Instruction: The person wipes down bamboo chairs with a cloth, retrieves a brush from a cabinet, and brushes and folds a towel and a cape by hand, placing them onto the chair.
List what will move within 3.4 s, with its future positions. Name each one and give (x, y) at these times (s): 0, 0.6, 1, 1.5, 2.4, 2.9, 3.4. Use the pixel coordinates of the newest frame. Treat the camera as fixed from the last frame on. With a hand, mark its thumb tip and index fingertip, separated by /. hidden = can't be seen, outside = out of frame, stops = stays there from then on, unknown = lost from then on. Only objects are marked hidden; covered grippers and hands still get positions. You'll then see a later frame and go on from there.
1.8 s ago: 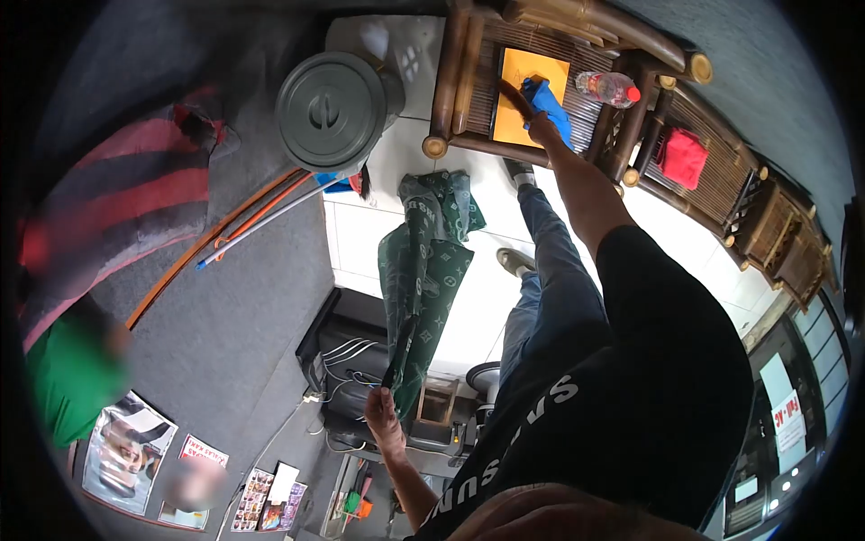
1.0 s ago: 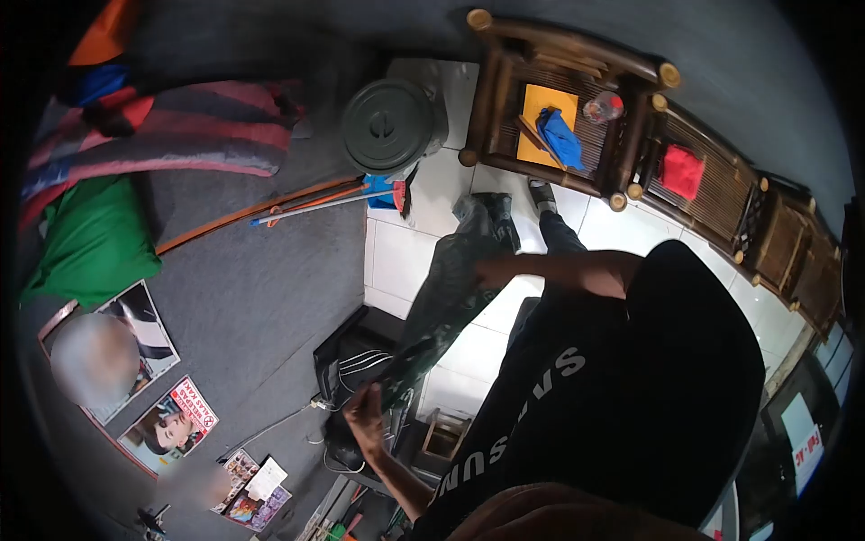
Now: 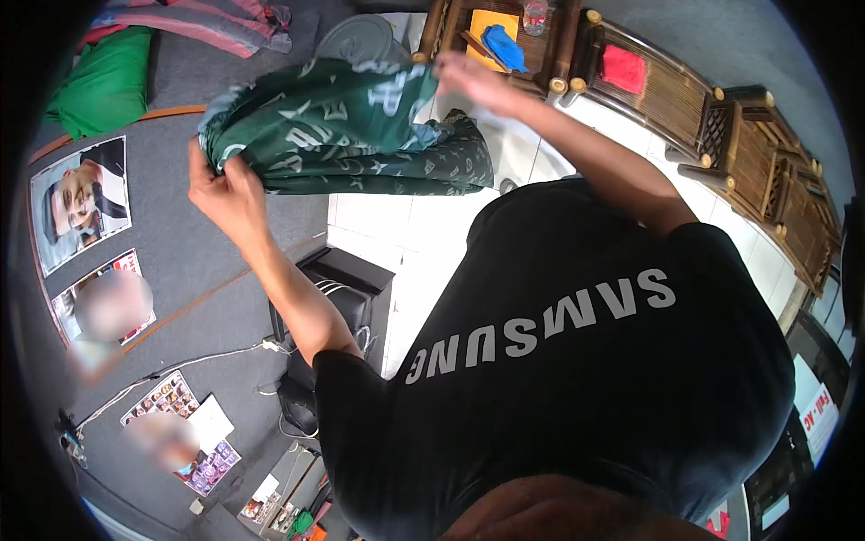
green patterned barber cape: (345, 133) (566, 70) (626, 88) (556, 121) (573, 140) (632, 100) (597, 78)
left hand: (234, 140)/(235, 129) (532, 113)/(514, 90) (485, 136)/(469, 127) (421, 125)/(419, 104) (360, 198)/(359, 167) (530, 3)/outside outside
right hand: (440, 71)/(436, 69) outside (716, 68)/(718, 57) (607, 109)/(603, 94) (712, 121)/(702, 108) outside outside

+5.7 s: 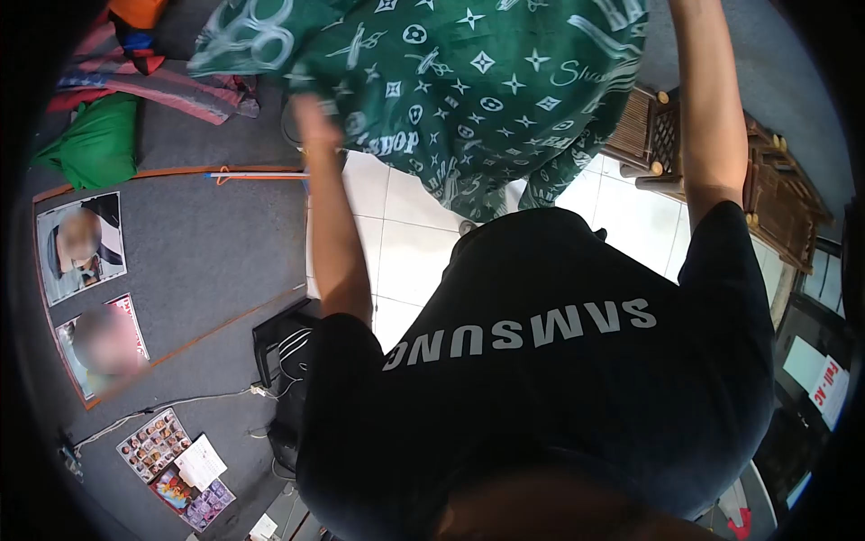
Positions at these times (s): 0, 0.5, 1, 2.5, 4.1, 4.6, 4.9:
green patterned barber cape: hidden hidden hidden (506, 181) hidden (659, 96) (620, 113)

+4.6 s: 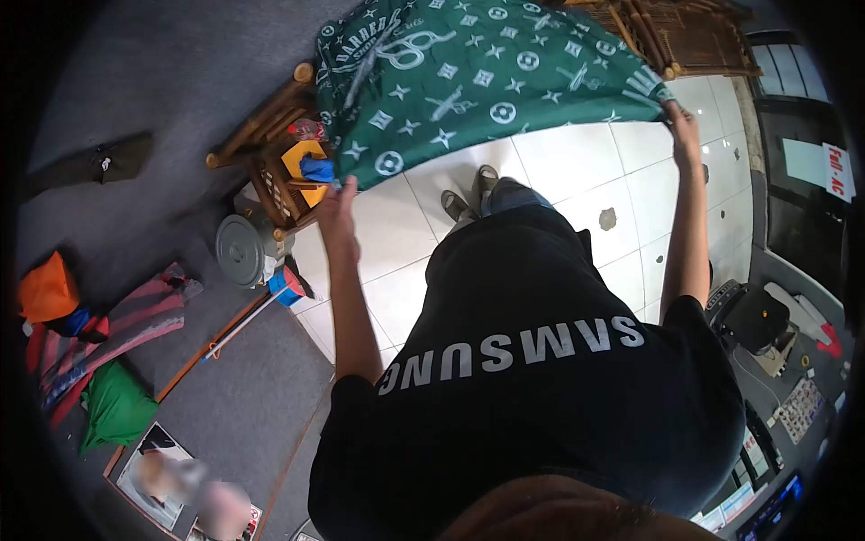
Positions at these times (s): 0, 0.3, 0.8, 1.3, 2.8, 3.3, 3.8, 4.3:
green patterned barber cape: (466, 81) (459, 100) (482, 99) (470, 67) (460, 80) (459, 79) (461, 67) (472, 99)
left hand: (351, 180)/(351, 171) (401, 199)/(395, 198) (421, 196)/(420, 201) (391, 128)/(392, 134) (443, 109)/(449, 114) (411, 114)/(420, 114) (399, 103)/(398, 103) (414, 143)/(414, 149)
right hand: (666, 100)/(658, 101) (625, 127)/(625, 132) (598, 127)/(599, 135) (580, 65)/(577, 72) (508, 94)/(507, 107) (529, 80)/(527, 84) (545, 71)/(541, 71) (562, 108)/(559, 111)

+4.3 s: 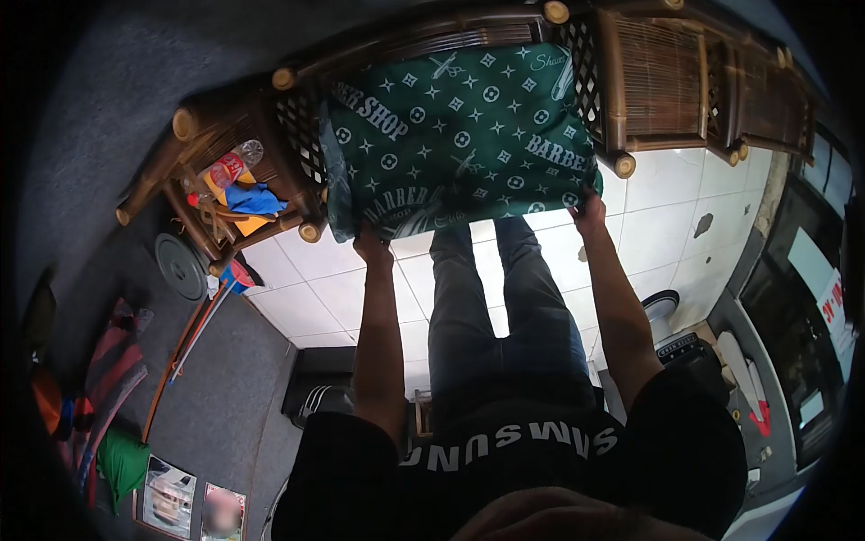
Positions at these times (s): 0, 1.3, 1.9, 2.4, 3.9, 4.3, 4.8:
green patterned barber cape: (459, 142) (450, 91) (479, 85) (544, 134) (489, 214) (454, 70) (480, 132)
left hand: (361, 214)/(362, 210) (438, 113)/(433, 110) (471, 166)/(482, 166) (435, 117)/(428, 95) (424, 185)/(425, 172) (383, 145)/(376, 125) (444, 194)/(436, 197)
right hand: (587, 183)/(581, 180) (495, 123)/(484, 130) (566, 97)/(529, 86) (619, 179)/(588, 152) (548, 143)/(543, 151) (572, 87)/(558, 93) (526, 172)/(532, 176)

